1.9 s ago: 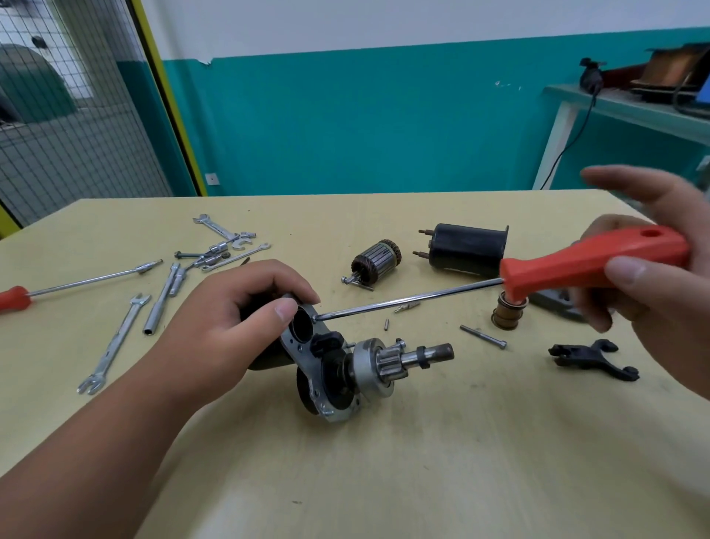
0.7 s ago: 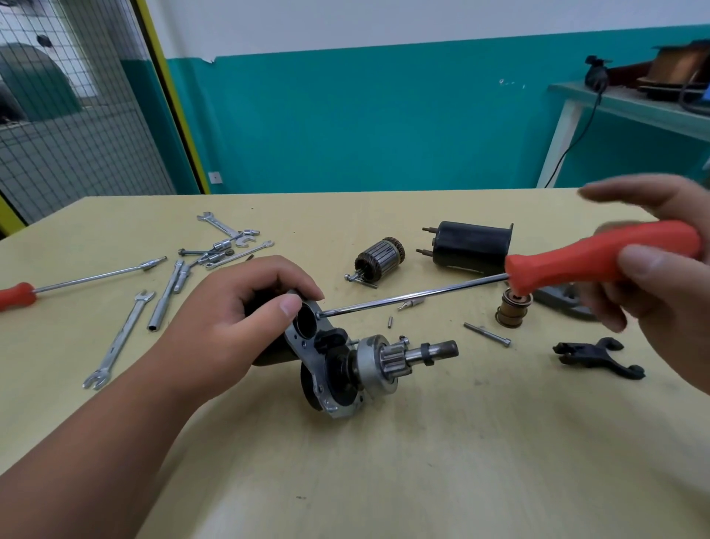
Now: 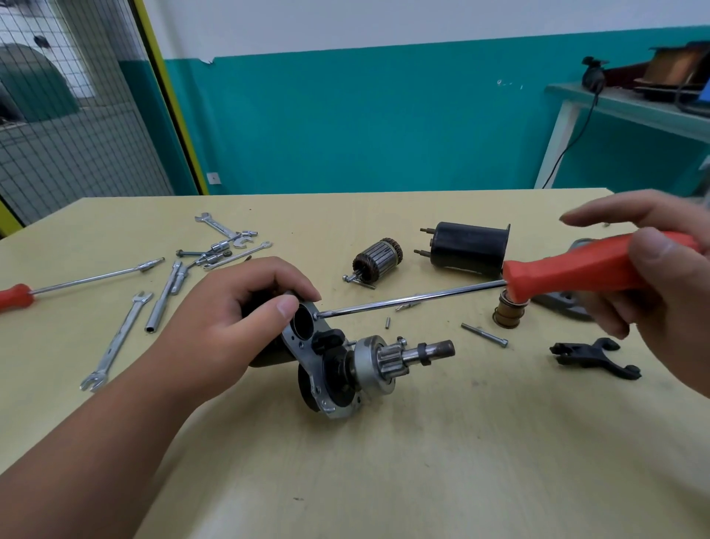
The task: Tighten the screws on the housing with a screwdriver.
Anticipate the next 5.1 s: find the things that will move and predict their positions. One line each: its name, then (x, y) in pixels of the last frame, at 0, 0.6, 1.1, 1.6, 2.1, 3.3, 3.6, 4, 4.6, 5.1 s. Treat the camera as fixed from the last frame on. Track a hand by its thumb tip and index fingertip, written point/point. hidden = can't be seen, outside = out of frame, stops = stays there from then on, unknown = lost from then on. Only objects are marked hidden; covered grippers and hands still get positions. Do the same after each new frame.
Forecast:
right hand: (619, 227)/(572, 214) (610, 230)/(575, 205) (599, 248)/(572, 190) (604, 232)/(573, 206) (602, 243)/(596, 173) (612, 230)/(595, 182) (614, 229)/(591, 188) (595, 245)/(595, 180) stops

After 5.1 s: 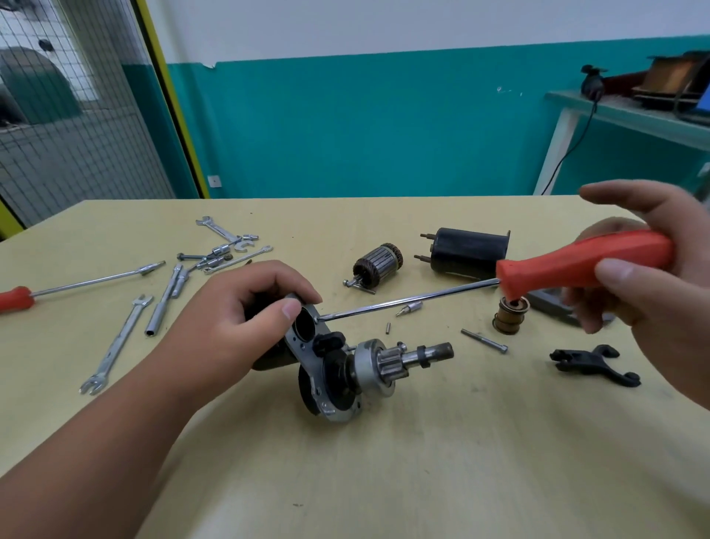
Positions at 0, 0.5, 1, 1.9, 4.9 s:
starter motor housing with pinion shaft: (335, 362) (336, 363) (335, 362) (332, 360) (322, 353)
red-handled screwdriver: (528, 275) (533, 280) (529, 276) (524, 278) (487, 214)
left hand: (291, 308)/(317, 306) (292, 308)/(317, 307) (294, 309)/(316, 308) (291, 310)/(315, 309) (321, 341)/(316, 295)
right hand: (597, 253)/(595, 190) (610, 242)/(586, 199) (597, 252)/(597, 192) (592, 252)/(584, 200) (543, 211)/(535, 240)

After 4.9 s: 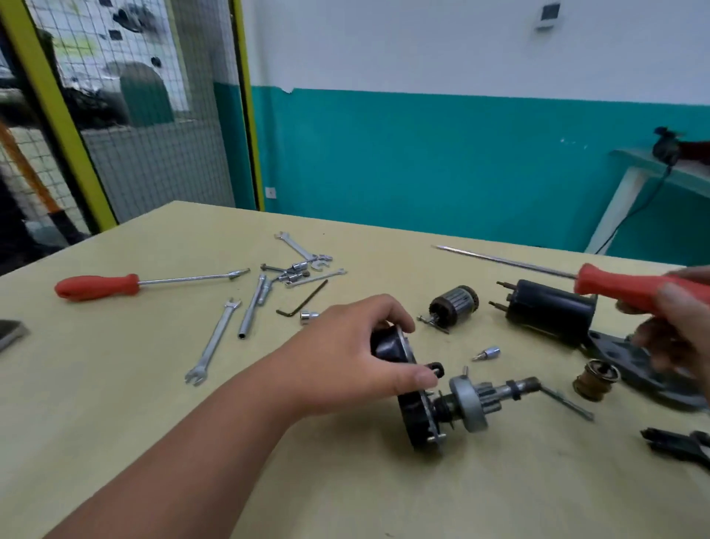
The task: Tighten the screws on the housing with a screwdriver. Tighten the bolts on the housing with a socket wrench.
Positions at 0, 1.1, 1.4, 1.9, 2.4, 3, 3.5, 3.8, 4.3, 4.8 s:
starter motor housing with pinion shaft: (424, 389) (411, 335) (336, 251) (362, 266) (400, 305) (384, 295) (396, 306) (406, 317) (414, 321) (412, 324)
red-handled screwdriver: (605, 283) (391, 280) (347, 279) stops
small dark screw: hidden hidden (405, 372) hidden hidden hidden (419, 348) (431, 335) (425, 332) (421, 333)
left hand: (431, 378)/(416, 331) (390, 353)/(384, 309) (324, 243)/(324, 252) (371, 281)/(336, 260) (413, 330)/(373, 293) (397, 316)/(359, 288) (408, 330)/(371, 297) (417, 342)/(384, 307) (437, 348)/(399, 313) (435, 347)/(397, 315)
right hand: (654, 285)/(628, 308) (452, 323)/(440, 315) (442, 342)/(427, 337) (407, 369)/(404, 368) (413, 377)/(409, 374) (412, 368)/(408, 368) (423, 348)/(423, 351) (432, 341)/(430, 332) (429, 339)/(422, 332) (430, 334)/(415, 328)

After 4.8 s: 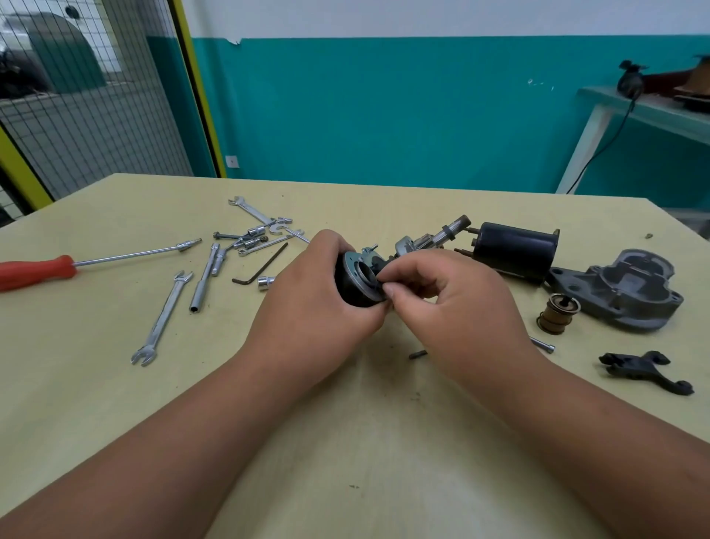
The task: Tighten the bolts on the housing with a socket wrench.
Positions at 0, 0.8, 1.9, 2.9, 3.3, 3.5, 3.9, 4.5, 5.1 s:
starter motor housing with pinion shaft: (369, 276) (372, 275) (372, 272) (372, 275) (374, 276) (372, 275) (373, 275) (291, 223) (233, 214)
left hand: (394, 297)/(354, 268) (398, 294)/(354, 267) (389, 295)/(355, 271) (385, 303)/(358, 272) (386, 303)/(360, 273) (385, 300)/(358, 271) (389, 302)/(360, 274) (302, 229)/(263, 216) (242, 205)/(206, 211)
right hand: (390, 284)/(373, 279) (387, 280)/(379, 282) (386, 290)/(385, 295) (377, 293)/(395, 303) (380, 295)/(396, 303) (379, 294)/(398, 305) (382, 296)/(392, 303) (461, 270)/(453, 276) (428, 297)/(392, 283)

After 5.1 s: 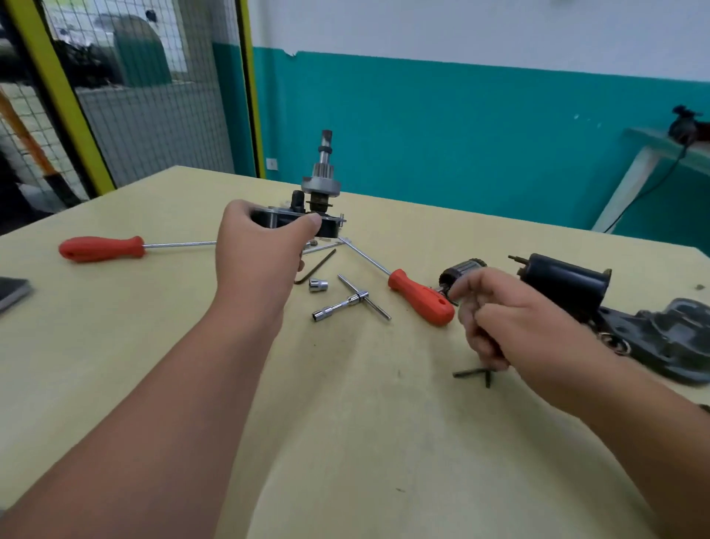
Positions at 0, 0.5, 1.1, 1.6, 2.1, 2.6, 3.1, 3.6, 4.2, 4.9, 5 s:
starter motor housing with pinion shaft: (303, 218) (285, 194) (333, 210) (378, 219) (342, 209) (372, 241) (373, 250) (368, 247) (362, 246) stops
T-handle socket wrench: (357, 298) (368, 299) (381, 300) (391, 350) (415, 331) (532, 378) stops
short chrome socket: (321, 316) (314, 306) (354, 290) (366, 291) (333, 277) (353, 305) (357, 309) (353, 308) stops
chrome bit socket: hidden hidden hidden hidden hidden hidden hidden (608, 323) (558, 339) stops
left hand: (313, 211)/(279, 212) (300, 189)/(263, 193) (332, 202)/(320, 215) (365, 222)/(358, 229) (330, 205)/(323, 219) (367, 235)/(351, 241) (368, 241)/(355, 246) (360, 240)/(350, 241) stops
right hand: (476, 318)/(444, 300) (314, 303)/(329, 297) (355, 296)/(361, 299) (361, 286)/(367, 317) (383, 260)/(389, 294) (521, 342)/(519, 359) (544, 332)/(534, 330) (605, 315)/(617, 294) (564, 321)/(564, 312) (557, 327)/(549, 320) (554, 330)/(546, 330)

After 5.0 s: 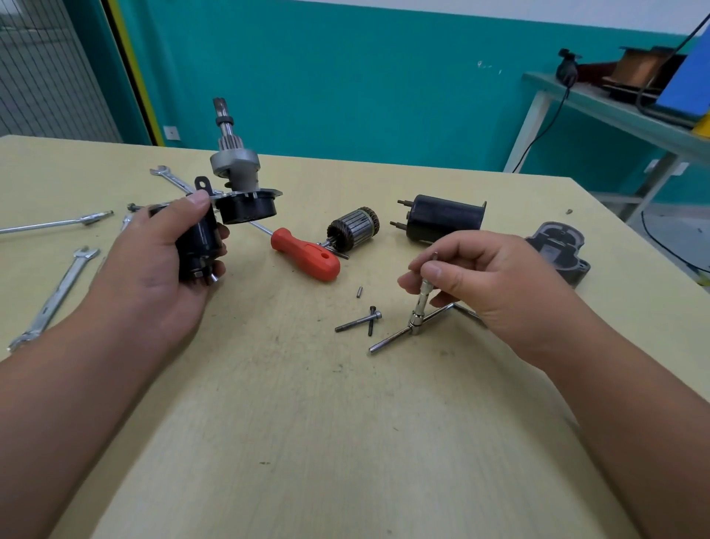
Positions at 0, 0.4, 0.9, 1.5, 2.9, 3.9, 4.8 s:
starter motor housing with pinion shaft: (221, 207) (224, 211) (220, 209) (402, 258) (380, 295) (377, 294) (374, 289)
T-handle socket wrench: (416, 319) (416, 320) (445, 302) (532, 181) (452, 214) (442, 207) (458, 219)
short chrome socket: (213, 277) (212, 279) (239, 281) stops
chrome bit socket: (427, 282) (424, 289) (413, 243) (455, 215) (411, 273) (405, 273) (404, 276)
left hand: (204, 195)/(204, 199) (211, 198)/(203, 205) (221, 196)/(195, 201) (430, 285)/(380, 250) (413, 318)/(371, 284) (430, 314)/(376, 280) (414, 310)/(374, 277)
right hand: (425, 269)/(415, 270) (415, 280)/(410, 281) (421, 261)/(405, 212) (503, 177)/(454, 198) (417, 245)/(412, 264) (407, 249)/(405, 270) (409, 252)/(404, 258)

